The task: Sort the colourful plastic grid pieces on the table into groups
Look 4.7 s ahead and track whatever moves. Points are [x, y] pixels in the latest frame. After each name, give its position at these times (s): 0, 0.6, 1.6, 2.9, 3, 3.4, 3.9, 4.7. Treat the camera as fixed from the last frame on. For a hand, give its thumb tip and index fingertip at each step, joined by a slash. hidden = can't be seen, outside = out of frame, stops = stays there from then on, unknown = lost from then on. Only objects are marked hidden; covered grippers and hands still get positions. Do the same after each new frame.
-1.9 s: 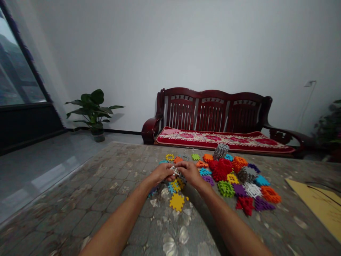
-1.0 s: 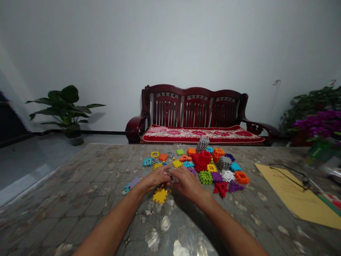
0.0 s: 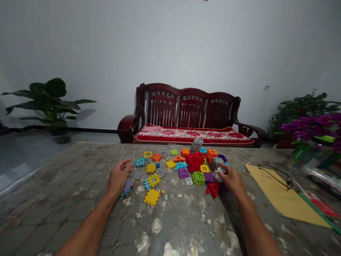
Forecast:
small white four-hole grid piece: [189, 181] [189, 181] [188, 184] [219, 174] stops
left hand: [132, 164]/[132, 160] [124, 165]/[124, 162] [124, 167]/[125, 165] [124, 167]/[125, 165] [124, 167]/[125, 165] [125, 167]/[126, 165] [125, 167]/[126, 165] [130, 161]/[132, 159]
right hand: [218, 171]/[219, 165] [222, 173]/[221, 169] [188, 187]/[189, 185] [223, 171]/[221, 169] [223, 171]/[222, 169] [217, 167]/[215, 166] [163, 202]/[159, 192] [161, 182]/[157, 177]

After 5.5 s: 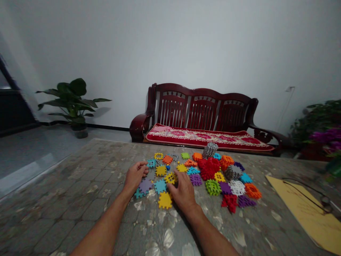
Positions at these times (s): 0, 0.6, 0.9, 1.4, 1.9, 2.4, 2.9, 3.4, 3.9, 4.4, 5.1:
yellow four-hole grid piece: [171, 178] [171, 182] [171, 180] [172, 178] [168, 179] [167, 182] [166, 184] [168, 183] stops
yellow solid tile: [182, 169] [182, 169] [182, 169] [182, 169] [178, 169] [174, 170] stops
right hand: [171, 184]/[172, 171] [176, 190]/[171, 173] [175, 187]/[172, 173] [176, 184]/[175, 169] [170, 180]/[169, 169] [171, 179]/[169, 171] [172, 189]/[165, 175] [169, 189]/[166, 175] [172, 186]/[167, 176] [172, 181]/[167, 176] [174, 179]/[168, 174]

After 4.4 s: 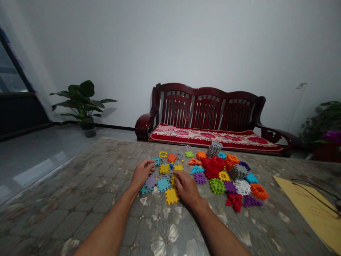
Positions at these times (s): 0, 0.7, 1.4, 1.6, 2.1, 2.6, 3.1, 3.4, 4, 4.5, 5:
lavender solid tile: [151, 182] [151, 182] [151, 181] [149, 183] [145, 170] [144, 169] [144, 168] [144, 168] [144, 168] hidden hidden
light blue solid tile: [164, 184] [164, 184] [164, 184] [164, 184] [164, 184] [164, 185] [164, 183] [164, 183] [168, 179] [156, 172] [147, 170]
left hand: [154, 164]/[155, 163] [156, 163]/[156, 162] [148, 188]/[153, 178] [151, 179]/[149, 175] [145, 164]/[141, 163] [161, 183]/[162, 176] [157, 191]/[159, 180] [157, 188]/[160, 179] [164, 180]/[162, 176] [155, 169]/[154, 168] [143, 163]/[144, 163]

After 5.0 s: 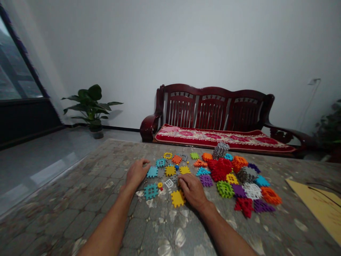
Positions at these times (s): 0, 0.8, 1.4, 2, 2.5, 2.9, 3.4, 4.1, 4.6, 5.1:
light blue square frame piece: [161, 162] [164, 163] [158, 158] [159, 162] [149, 157] [149, 160] [153, 164] stops
left hand: [149, 164]/[149, 164] [160, 168]/[163, 164] [152, 157]/[154, 157] [155, 160]/[155, 159] [148, 160]/[144, 155] [147, 160]/[144, 159] [151, 165]/[150, 160] [175, 181]/[178, 178] [173, 180]/[173, 175] [173, 180]/[171, 174]

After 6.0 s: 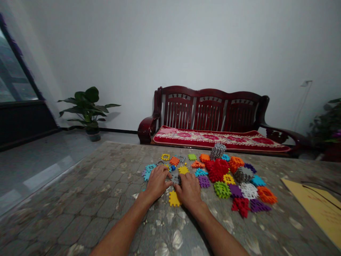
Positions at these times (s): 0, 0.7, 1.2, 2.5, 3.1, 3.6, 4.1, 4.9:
grey solid tile: [175, 177] [176, 177] [176, 175] [182, 173] [223, 146] [220, 145] stops
left hand: [170, 182]/[170, 179] [172, 179]/[172, 176] [173, 171]/[171, 173] [175, 169]/[173, 173] [147, 165]/[148, 162] [149, 165]/[150, 163] [149, 165]/[151, 163] [153, 167]/[156, 164]
right hand: [176, 183]/[179, 178] [178, 181]/[180, 170] [180, 179]/[181, 169] [187, 182]/[183, 168] [224, 150]/[224, 146] [222, 149]/[222, 147] [220, 145]/[219, 139] [179, 177]/[176, 174]

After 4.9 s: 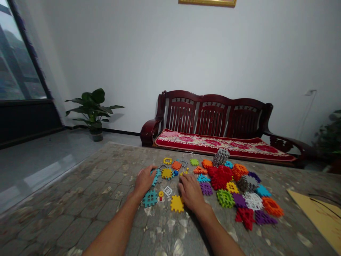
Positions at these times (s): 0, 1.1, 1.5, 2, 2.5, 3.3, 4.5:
grey open grid piece: [184, 164] [182, 164] [182, 164] [180, 176] [182, 176] [216, 150] [223, 151]
orange solid tile: [176, 166] [176, 166] [177, 165] [172, 171] stops
right hand: [181, 183]/[177, 179] [185, 166]/[181, 162] [183, 167]/[181, 159] [186, 175]/[184, 169] [180, 182]/[181, 169] [210, 152]/[214, 147] [189, 179]/[185, 170]

